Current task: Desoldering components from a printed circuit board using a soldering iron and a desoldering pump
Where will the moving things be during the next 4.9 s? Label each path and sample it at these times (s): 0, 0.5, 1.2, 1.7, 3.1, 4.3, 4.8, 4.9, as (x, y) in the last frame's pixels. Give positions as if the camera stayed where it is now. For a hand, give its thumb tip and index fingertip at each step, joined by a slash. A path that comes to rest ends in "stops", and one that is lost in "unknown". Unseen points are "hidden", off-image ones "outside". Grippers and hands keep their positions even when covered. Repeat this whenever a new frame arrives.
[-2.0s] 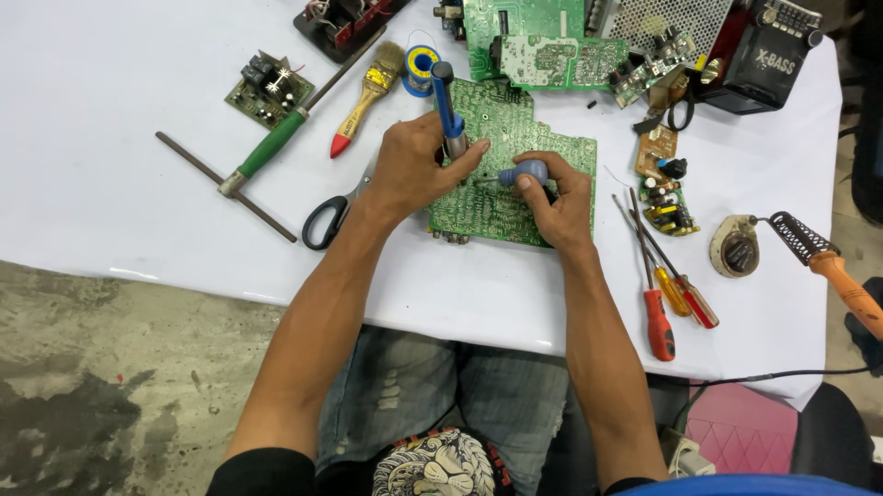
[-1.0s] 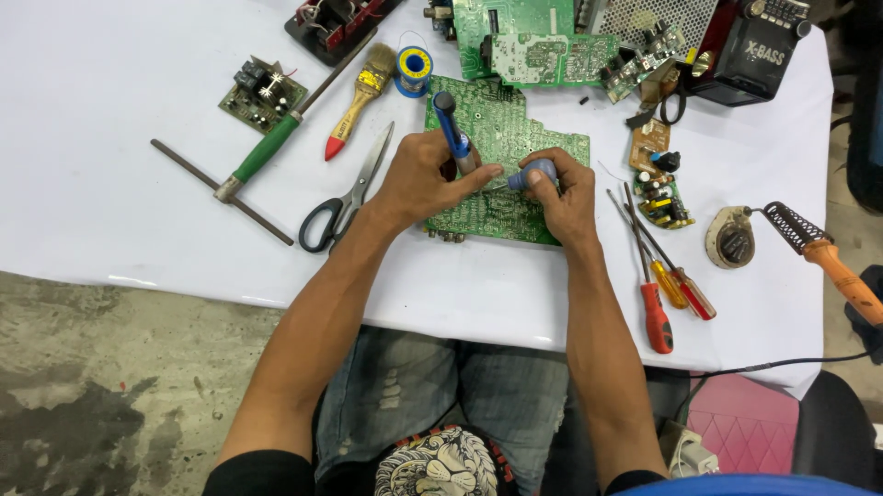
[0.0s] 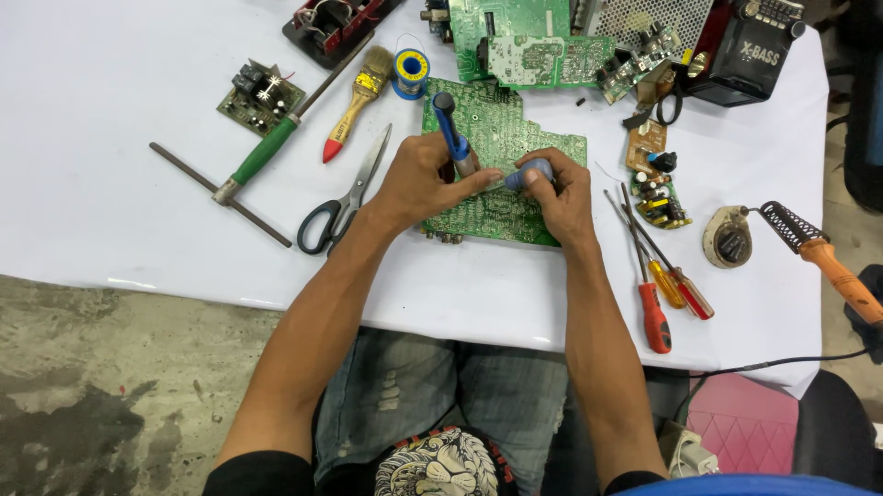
blue desoldering pump: (454, 139) (448, 137) (443, 133) (439, 136) (434, 137) (433, 128) (431, 125) (427, 124)
blue-handled soldering iron: (530, 174) (535, 165) (534, 158) (529, 158) (534, 149) (520, 169) stops
left hand: (500, 177)/(477, 170) (494, 167)/(472, 164) (490, 155)/(468, 148) (486, 148)/(465, 142) (485, 142)/(465, 136) (479, 148)/(455, 144) stops
right hand: (527, 170)/(518, 163) (534, 161)/(526, 152) (529, 158)/(524, 143) (522, 160)/(521, 142) (529, 152)/(532, 134) (513, 173)/(512, 153) stops

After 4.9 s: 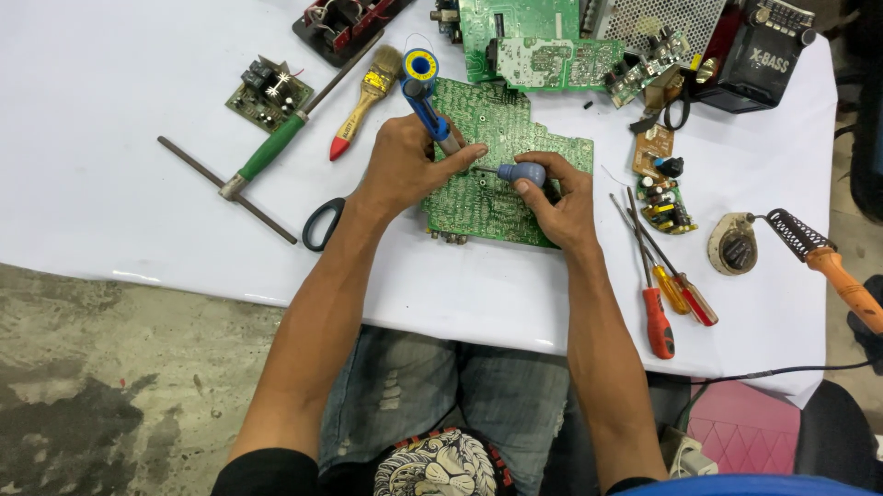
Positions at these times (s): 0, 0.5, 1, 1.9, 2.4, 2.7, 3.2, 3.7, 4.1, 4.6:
blue desoldering pump: (435, 124) (433, 125) (428, 126) (431, 126) (439, 129) (440, 128) (446, 146) (435, 150) (438, 154) (454, 172)
blue-handled soldering iron: (521, 174) (517, 173) (517, 173) (529, 176) (541, 173) (558, 158) (545, 162) (542, 176) stops
left hand: (484, 149)/(460, 145) (481, 154)/(462, 150) (476, 161)/(458, 154) (483, 167)/(467, 159) (491, 170)/(472, 165) (498, 156)/(477, 154) (503, 151)/(482, 141) (495, 152)/(482, 142) (493, 151)/(480, 141) (492, 157)/(490, 149)
right hand: (518, 180)/(518, 160) (512, 182)/(513, 159) (512, 178)/(512, 157) (523, 176)/(518, 162) (536, 167)/(531, 157) (553, 155)/(556, 140) (539, 163)/(543, 145) (532, 175)/(537, 156) (521, 184)/(525, 163) (523, 183)/(530, 162)

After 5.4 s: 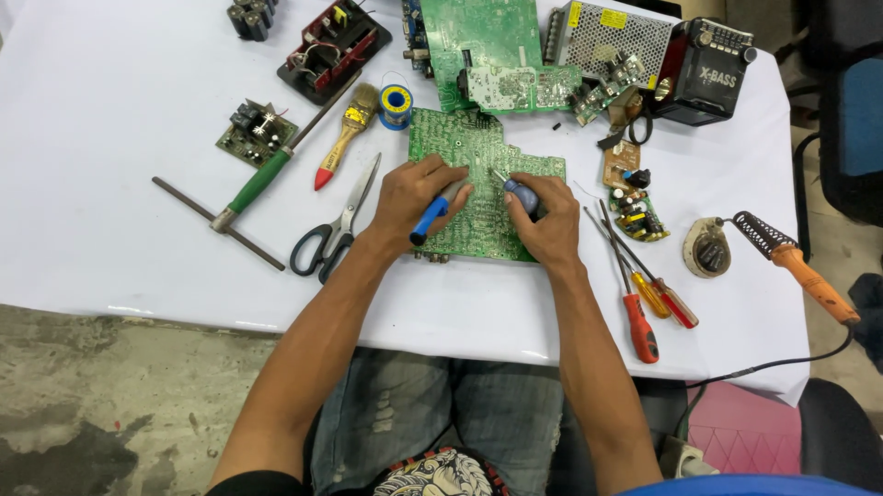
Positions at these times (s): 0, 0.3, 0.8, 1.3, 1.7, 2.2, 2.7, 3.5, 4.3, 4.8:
blue desoldering pump: (436, 209) (436, 205) (427, 195) (425, 191) (428, 192) (431, 195) (430, 179) (434, 184) stops
blue-handled soldering iron: (520, 194) (516, 197) (524, 199) (528, 192) (537, 186) (539, 187) (539, 186) (522, 196) (531, 187) (514, 201)
left hand: (468, 184)/(468, 176) (471, 179)/(468, 175) (470, 184)/(467, 177) (461, 169)/(453, 163) (461, 171)/(454, 167) (463, 171)/(457, 161) (465, 169)/(456, 157) (469, 174)/(460, 166) (466, 176)/(458, 167) (476, 187)/(472, 177)
right hand: (508, 197)/(511, 176) (504, 203)/(507, 182) (509, 199)/(512, 184) (516, 191)/(522, 174) (522, 188)/(534, 168) (522, 188)/(535, 170) (520, 188)/(532, 169) (502, 200)/(513, 179) (519, 190)/(529, 167) (498, 207)/(506, 184)

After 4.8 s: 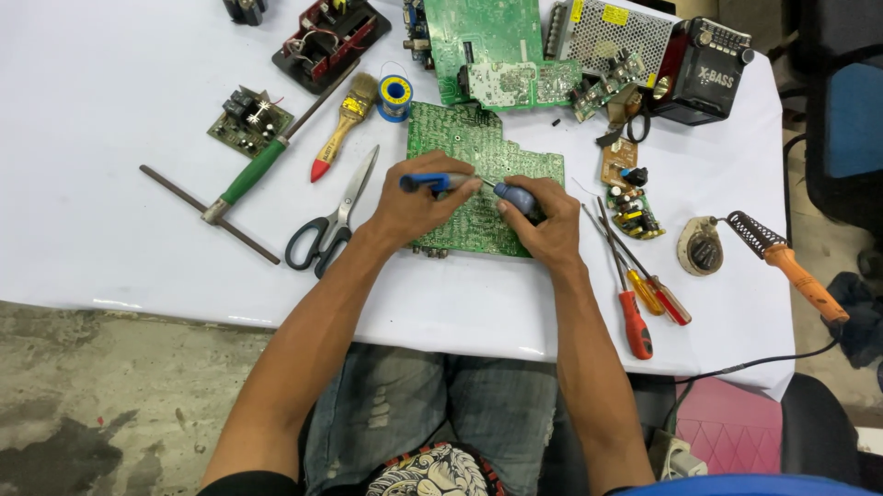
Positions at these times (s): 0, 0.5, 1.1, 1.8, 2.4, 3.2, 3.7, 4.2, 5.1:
blue desoldering pump: (437, 182) (441, 189) (441, 189) (437, 186) (434, 182) (435, 185) (439, 187) (440, 187) (447, 202)
blue-handled soldering iron: (515, 197) (513, 198) (536, 179) (530, 182) (528, 183) (550, 181) (555, 185) (570, 185) (546, 197)
left hand: (478, 182)/(474, 171) (476, 182)/(475, 170) (470, 174)/(468, 163) (474, 176)/(471, 163) (467, 172)/(465, 157) (472, 173)/(466, 157) (475, 176)/(471, 164) (477, 177)/(471, 165) (487, 197)/(487, 184)
right hand: (498, 203)/(507, 179) (495, 205)/(504, 181) (521, 182)/(533, 164) (518, 186)/(530, 167) (516, 188)/(527, 168) (538, 179)/(546, 165) (548, 178)/(549, 174) (565, 177)/(569, 175) (531, 191)/(536, 183)

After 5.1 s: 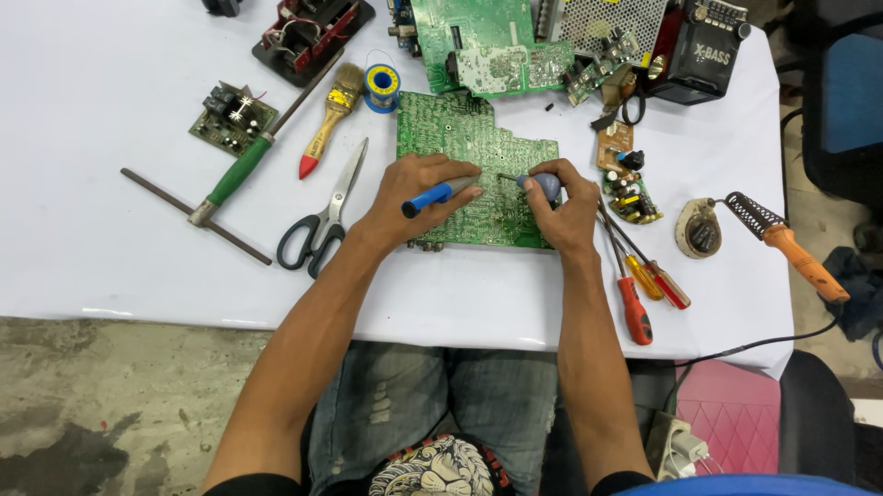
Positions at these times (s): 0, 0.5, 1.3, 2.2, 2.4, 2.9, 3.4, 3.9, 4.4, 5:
blue desoldering pump: (439, 194) (437, 193) (440, 198) (429, 148) (436, 152) (431, 147) (435, 154) (431, 151) (423, 141) (422, 138)
blue-handled soldering iron: (539, 185) (549, 172) (531, 177) (520, 176) (520, 176) (520, 173) (510, 179) (518, 175) (522, 171) (509, 178)
left hand: (479, 187)/(478, 174) (478, 186)/(478, 171) (472, 192)/(480, 173) (461, 161)/(454, 146) (466, 168)/(460, 152) (462, 162)/(452, 145) (463, 164)/(459, 149) (464, 163)/(457, 147) (463, 161)/(454, 145) (454, 163)/(447, 144)
right hand: (525, 179)/(529, 170) (538, 167)/(541, 157) (520, 175)/(524, 159) (509, 179)/(518, 160) (508, 177)/(519, 159) (512, 177)/(519, 157) (500, 187)/(508, 163) (509, 179)/(517, 159) (513, 173)/(521, 156) (500, 186)/(509, 163)

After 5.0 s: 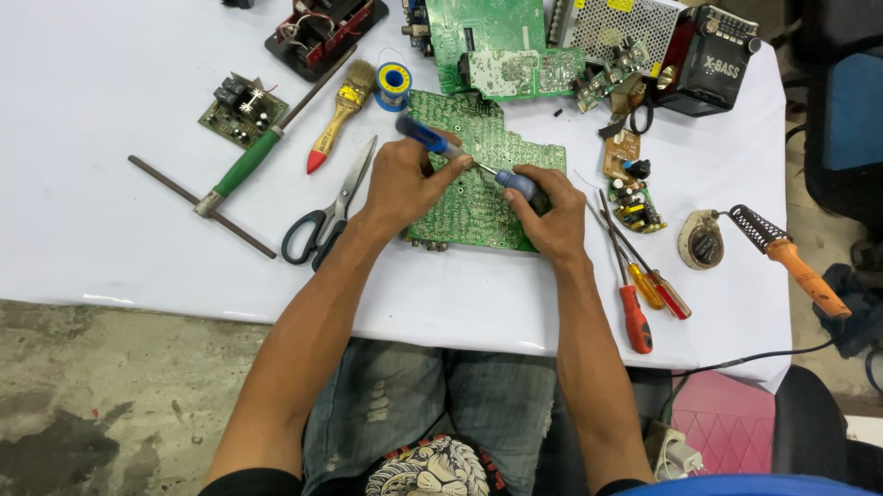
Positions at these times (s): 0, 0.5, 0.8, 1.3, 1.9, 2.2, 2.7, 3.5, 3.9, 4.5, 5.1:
blue desoldering pump: (432, 141) (427, 138) (418, 132) (421, 130) (413, 130) (409, 131) (405, 130) (411, 142) (413, 141) (405, 142) (402, 134)
blue-handled soldering iron: (516, 183) (507, 186) (524, 175) (517, 146) (497, 151) (498, 150) (499, 155) (506, 146) (508, 146) (492, 161) (499, 158)
left hand: (463, 166)/(456, 147) (457, 156)/(447, 144) (453, 150)/(442, 135) (452, 143)/(441, 135) (444, 138)/(434, 132) (447, 138)/(433, 135) (446, 139)/(430, 133) (442, 135)/(428, 127) (444, 137)/(428, 136) (436, 131)/(422, 135) (431, 138)/(422, 148)
right hand: (507, 192)/(516, 169) (499, 197)/(507, 171) (517, 182)/(528, 159) (508, 146)/(515, 129) (488, 149)/(495, 141) (490, 149)/(496, 142) (490, 152)/(494, 147) (497, 148)/(506, 134) (499, 147)/(507, 133) (480, 161)/(485, 150) (495, 155)/(495, 146)

